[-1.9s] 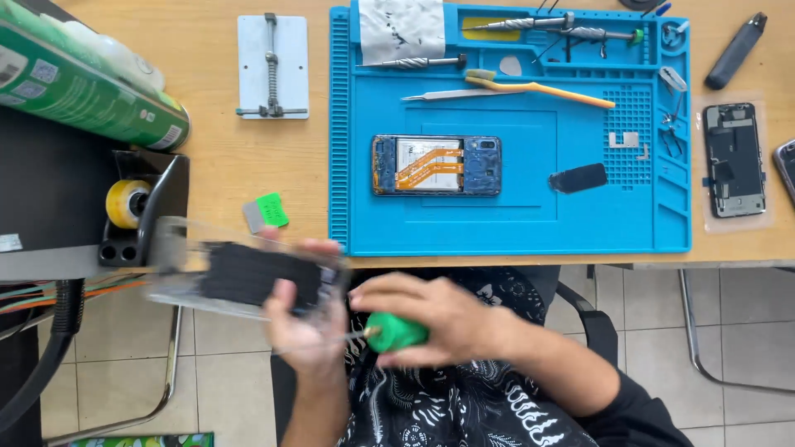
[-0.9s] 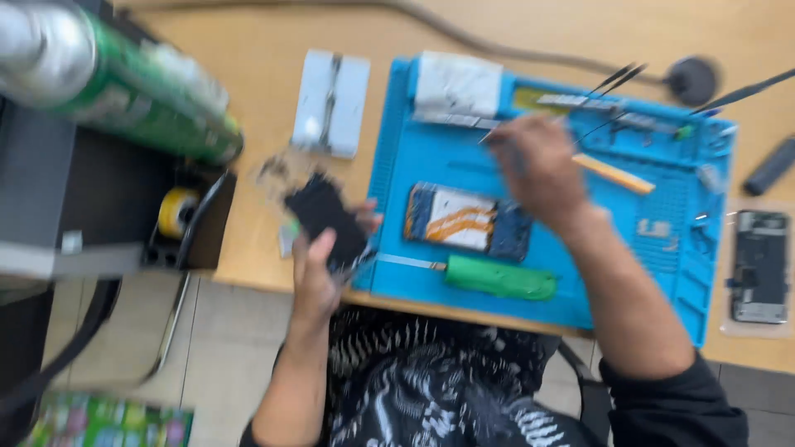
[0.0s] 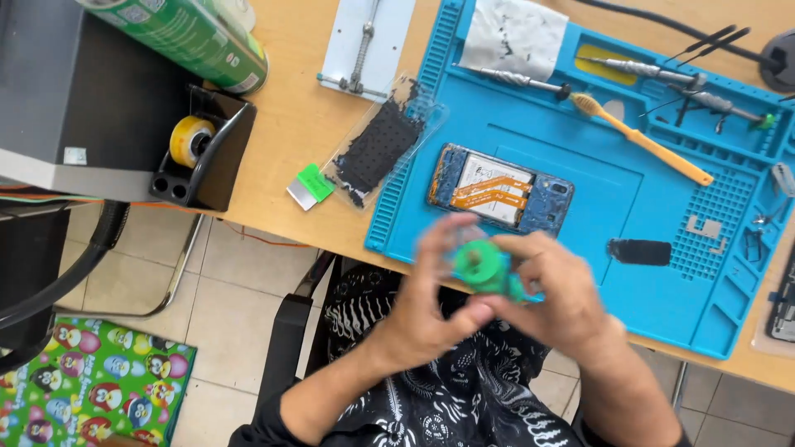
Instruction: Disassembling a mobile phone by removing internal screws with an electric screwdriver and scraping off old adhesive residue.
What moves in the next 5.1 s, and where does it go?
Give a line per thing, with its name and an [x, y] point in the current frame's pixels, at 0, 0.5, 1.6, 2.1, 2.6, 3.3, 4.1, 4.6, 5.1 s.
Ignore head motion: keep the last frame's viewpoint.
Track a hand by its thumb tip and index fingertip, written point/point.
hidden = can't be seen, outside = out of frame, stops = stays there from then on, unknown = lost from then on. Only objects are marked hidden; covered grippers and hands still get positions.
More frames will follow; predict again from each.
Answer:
green electric rotary tool with metal rod: [487, 267] [469, 298] [510, 319] [470, 346] [500, 250] [429, 281] [522, 376] [449, 395] [513, 350]
silver metal tweezers: [567, 260] [623, 266] [631, 236] [587, 250] [548, 261] [559, 147] [592, 169] stops
left hand: [487, 306]/[470, 223] [487, 315]/[501, 275] [534, 341]/[544, 311] [502, 352]/[517, 325] [555, 275]/[531, 231] [462, 292]/[453, 272] [489, 372]/[497, 342] [401, 361]/[399, 356] [257, 283]/[261, 284]
right hand: [480, 297]/[531, 287] [605, 262]/[593, 251] [643, 235]/[629, 234] [728, 227]/[703, 221] [556, 266]/[556, 251] [561, 158]/[562, 146] [605, 431]/[560, 406] outside/[485, 446] [563, 308]/[548, 333]

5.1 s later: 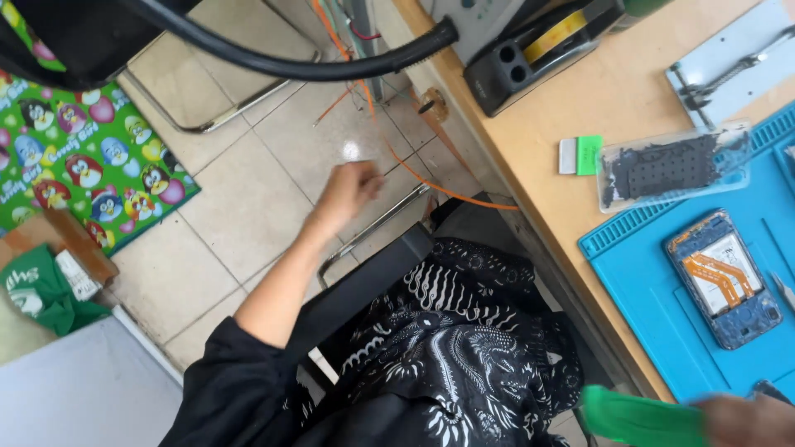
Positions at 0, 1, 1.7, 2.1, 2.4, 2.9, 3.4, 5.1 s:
clear phone back cover with black residue: [671, 168] [671, 168] [750, 291] outside outside outside outside hidden
green electric rotary tool with metal rod: [646, 418] [770, 431] outside outside outside outside outside hidden
left hand: [381, 190]/[383, 193] [632, 244]/[634, 195] unknown
right hand: [777, 428]/[746, 438] [791, 433]/[794, 416] outside outside outside outside outside unknown

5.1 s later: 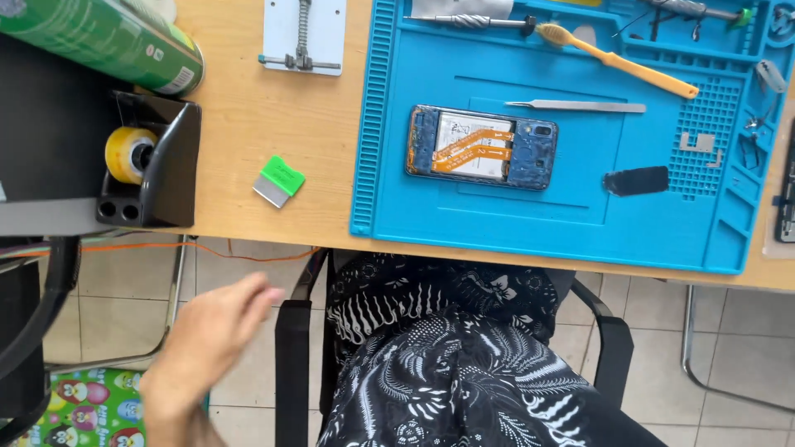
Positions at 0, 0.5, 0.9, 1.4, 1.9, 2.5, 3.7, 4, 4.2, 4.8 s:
clear phone back cover with black residue: hidden hidden hidden [512, 155] [436, 113] stops
green electric rotary tool with metal rod: hidden hidden hidden [723, 244] [561, 278] [550, 279] [550, 278] [557, 276] stops
left hand: [290, 296]/[283, 306] outside [729, 339]/[724, 321] [528, 194]/[534, 124] [427, 160]/[489, 87] [419, 150]/[486, 87] [413, 143]/[488, 84] [409, 139]/[486, 82] [412, 139]/[487, 80] [416, 138]/[489, 82]

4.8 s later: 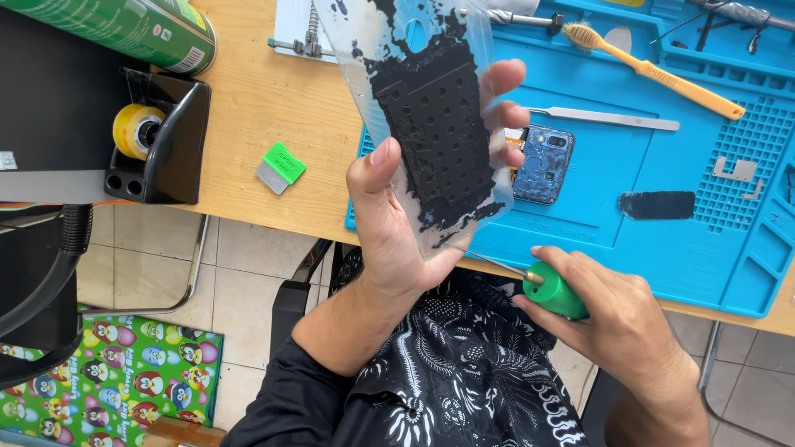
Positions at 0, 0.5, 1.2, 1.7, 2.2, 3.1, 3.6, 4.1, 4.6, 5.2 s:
clear phone back cover with black residue: [425, 119] [413, 116] [376, 108] [342, 114] [349, 115] [341, 112] [352, 114] [377, 127] [372, 131] [366, 129]
green electric rotary tool with metal rod: [555, 289] [540, 291] [508, 304] [511, 300] [510, 302] [519, 300] [522, 298] [505, 300] [491, 296] [487, 297]
left hand: [396, 139]/[484, 83] [360, 145]/[464, 71] [325, 196]/[389, 46] [323, 182]/[392, 64] [322, 187]/[399, 65] [337, 174]/[395, 68] [342, 168]/[402, 67] [327, 187]/[428, 24] [325, 201]/[431, 28] [322, 200]/[413, 23]
right hand: [520, 302]/[538, 250] [505, 308]/[523, 254] [477, 325]/[487, 269] [481, 318]/[492, 264] [480, 322]/[492, 267] [488, 317]/[498, 266] [490, 315]/[500, 266] [476, 321]/[485, 262] [461, 316]/[470, 262] [456, 317]/[467, 262]

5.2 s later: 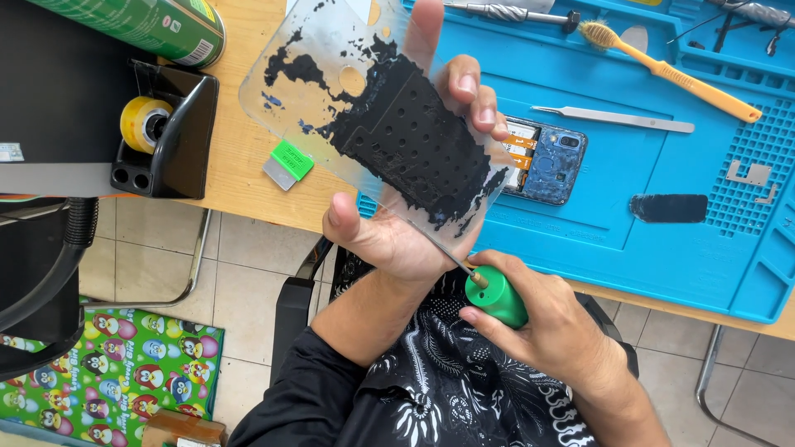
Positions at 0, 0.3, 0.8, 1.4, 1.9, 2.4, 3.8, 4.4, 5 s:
clear phone back cover with black residue: [383, 124] [409, 143] [494, 171] [396, 248] [404, 241] [410, 235] [425, 223] [430, 220] [428, 213]
green electric rotary tool with metal rod: [496, 297] [545, 292] [597, 268] [542, 310] [539, 307] [531, 307] [531, 297] [526, 296] [516, 298]
left hand: [338, 196]/[432, 16] [372, 188]/[474, 38] [460, 162]/[573, 92] [306, 188]/[409, 218] [318, 177]/[414, 219] [319, 170]/[416, 208] [358, 150]/[438, 200] [367, 143]/[446, 195] [362, 138]/[443, 187]
right hand: [464, 316]/[476, 261] [508, 320]/[527, 252] [557, 284]/[588, 232] [505, 333]/[525, 277] [502, 325]/[523, 275] [493, 325]/[514, 275] [494, 313]/[521, 267] [487, 311]/[518, 267] [479, 312]/[506, 268]

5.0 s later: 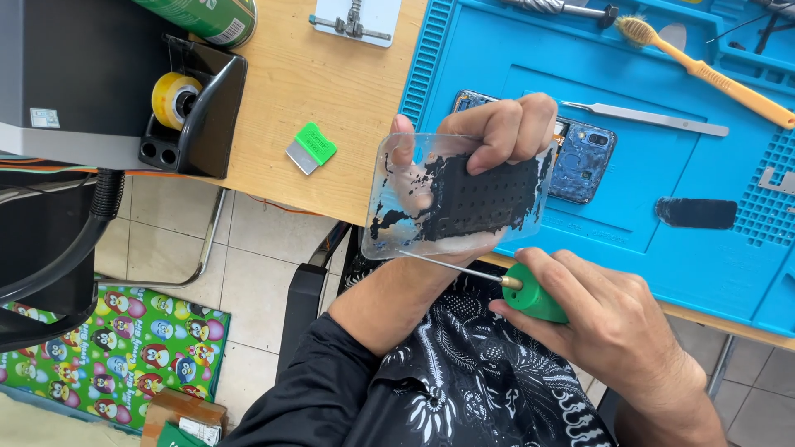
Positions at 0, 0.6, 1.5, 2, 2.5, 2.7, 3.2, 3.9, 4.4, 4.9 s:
clear phone back cover with black residue: [460, 196] [478, 181] [533, 224] [535, 274] [588, 204] [557, 223] [414, 139] [405, 118] [415, 112] [417, 114]
green electric rotary tool with metal rod: [534, 293] [570, 333] [683, 285] [729, 237] [729, 246] [635, 285] [589, 294] [581, 287] [578, 290] [583, 280]
left hand: [400, 116]/[475, 172] [455, 116]/[506, 146] [547, 161]/[553, 212] [580, 231]/[576, 276] [461, 270]/[526, 189] [476, 270]/[476, 138] [364, 168]/[492, 97] [371, 144]/[495, 54] [376, 137]/[497, 49] [374, 142]/[494, 46]
right hand: [495, 306]/[526, 263] [523, 341]/[555, 287] [630, 280]/[687, 244] [640, 267]/[698, 199] [695, 215]/[759, 214] [641, 258]/[687, 255] [540, 308]/[582, 265] [541, 296]/[569, 248] [536, 299]/[565, 250] [537, 294]/[569, 240]

